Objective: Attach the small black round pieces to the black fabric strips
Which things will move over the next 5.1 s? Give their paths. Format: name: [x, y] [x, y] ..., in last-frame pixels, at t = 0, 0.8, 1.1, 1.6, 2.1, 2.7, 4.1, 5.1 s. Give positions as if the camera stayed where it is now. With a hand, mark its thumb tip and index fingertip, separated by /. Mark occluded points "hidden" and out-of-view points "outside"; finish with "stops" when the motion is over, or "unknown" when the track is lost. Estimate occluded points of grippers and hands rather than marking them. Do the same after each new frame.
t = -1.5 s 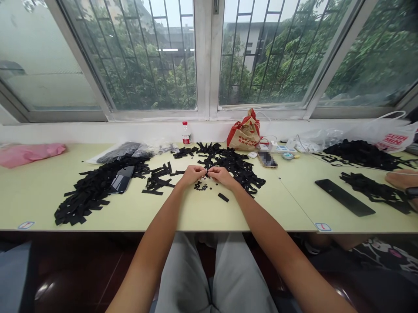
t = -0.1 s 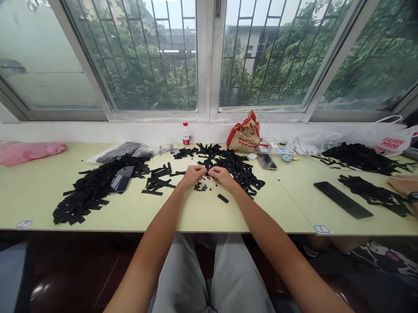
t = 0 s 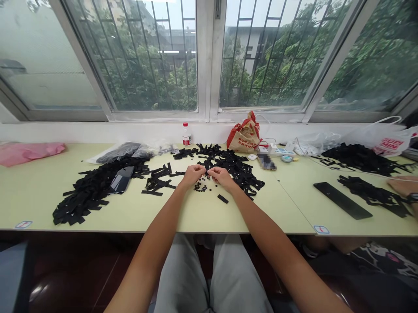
black fabric strip: [206, 172] [189, 175] [187, 174] [184, 173] [179, 171] stops
black fabric strip: hidden hidden [221, 163] [213, 168] [204, 169] [210, 169] stops
left hand: [207, 170]/[205, 174] [184, 172]/[187, 171] [184, 174]/[188, 172] [186, 163]/[189, 160] [204, 165]/[202, 162] [194, 171]/[197, 169] [200, 168]/[202, 168] [206, 177]/[208, 178]
right hand: [209, 172]/[210, 176] [222, 162]/[221, 160] [221, 162]/[220, 160] [216, 163]/[212, 165] [207, 169]/[205, 167] [212, 165]/[211, 167] [215, 163]/[214, 163] [213, 166]/[212, 164]

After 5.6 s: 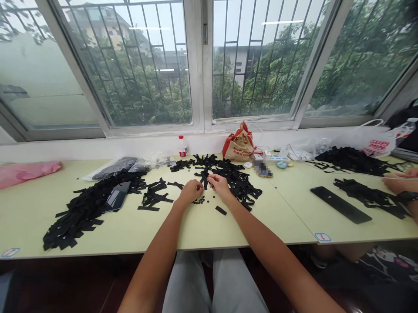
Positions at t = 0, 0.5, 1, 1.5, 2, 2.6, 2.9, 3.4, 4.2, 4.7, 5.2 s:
left hand: [201, 189]/[203, 191] [201, 188]/[203, 191] [202, 188]/[203, 190] [202, 179]/[203, 181] [204, 177]/[203, 180] [204, 178]/[204, 182] [207, 181]/[205, 182] [205, 179]/[201, 185] [203, 178]/[200, 185] [203, 179]/[200, 186] [201, 177]/[200, 181]

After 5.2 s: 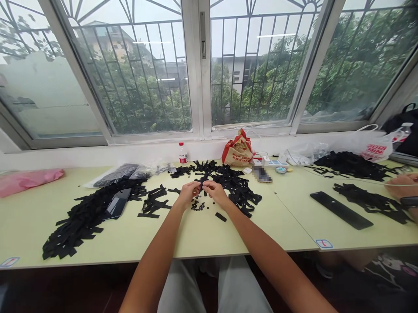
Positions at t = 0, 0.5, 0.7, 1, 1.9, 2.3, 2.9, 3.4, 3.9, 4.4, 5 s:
left hand: [201, 184]/[201, 187] [199, 187]/[199, 190] [196, 190]/[200, 191] [197, 196]/[205, 197] [205, 197]/[205, 199] [202, 187]/[202, 189] [199, 188]/[200, 190] [198, 194]/[202, 193] [200, 196]/[203, 195] [199, 197]/[202, 197] [197, 201]/[199, 200]
right hand: [204, 187]/[201, 187] [205, 185]/[203, 184] [209, 184]/[208, 184] [211, 184]/[210, 185] [209, 185]/[208, 187] [208, 185]/[206, 184] [207, 187]/[204, 189] stops

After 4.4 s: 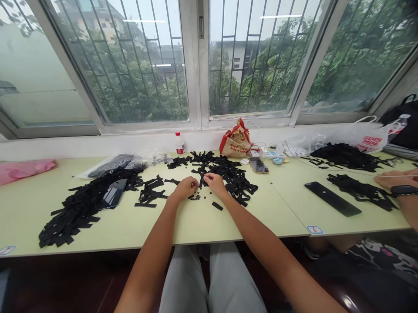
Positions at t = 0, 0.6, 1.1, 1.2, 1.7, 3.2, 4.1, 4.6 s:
black fabric strip: [201, 182] [201, 182] [201, 182] [201, 183] [200, 182] [200, 181] [189, 180] [187, 183]
left hand: [195, 187]/[198, 188] [194, 191]/[196, 191] [196, 187]/[195, 188] [196, 184]/[195, 186] [199, 178]/[198, 178] [199, 179]/[199, 182] [187, 178]/[189, 178] [174, 180]/[175, 174]
right hand: [205, 177]/[203, 179] [204, 178]/[202, 180] [203, 179]/[201, 180] [203, 180]/[201, 180] [202, 180]/[198, 180] [200, 179]/[199, 183] [205, 177]/[205, 181] [215, 172]/[213, 170]

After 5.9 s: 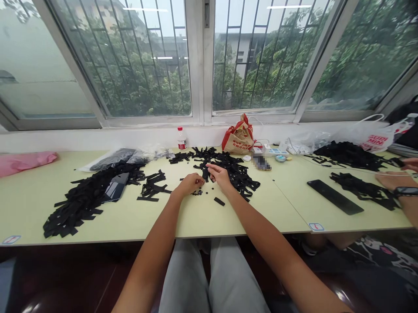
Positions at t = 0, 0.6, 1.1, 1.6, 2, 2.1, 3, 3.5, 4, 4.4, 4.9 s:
left hand: [203, 183]/[205, 185] [203, 184]/[204, 185] [203, 173]/[202, 172] [202, 173]/[202, 171] [202, 174]/[202, 172] [203, 174]/[202, 172] [204, 173]/[202, 172] [202, 171]/[200, 174] [200, 171]/[200, 176] [201, 172]/[200, 178] [197, 179]/[200, 177]
right hand: [209, 169]/[206, 164] [213, 165]/[212, 164] [208, 169]/[209, 166] [205, 171]/[205, 169] [203, 173]/[203, 170] [204, 173]/[204, 170] [204, 173]/[202, 174] [203, 174]/[202, 174] [203, 173]/[201, 172] [204, 173]/[202, 174] [206, 170]/[206, 171]

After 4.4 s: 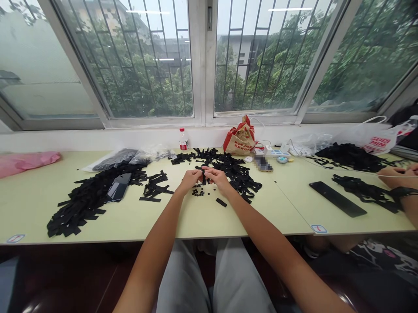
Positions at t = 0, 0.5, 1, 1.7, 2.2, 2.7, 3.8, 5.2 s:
black fabric strip: [204, 177] [207, 177] [207, 178] [203, 178] [204, 178] [204, 177] [199, 178] [178, 170]
left hand: [203, 173]/[203, 179] [199, 180]/[202, 177] [201, 183]/[205, 183] [199, 178]/[202, 182] [201, 173]/[203, 175] [203, 174]/[205, 176] [195, 171]/[193, 170] [201, 170]/[201, 169]

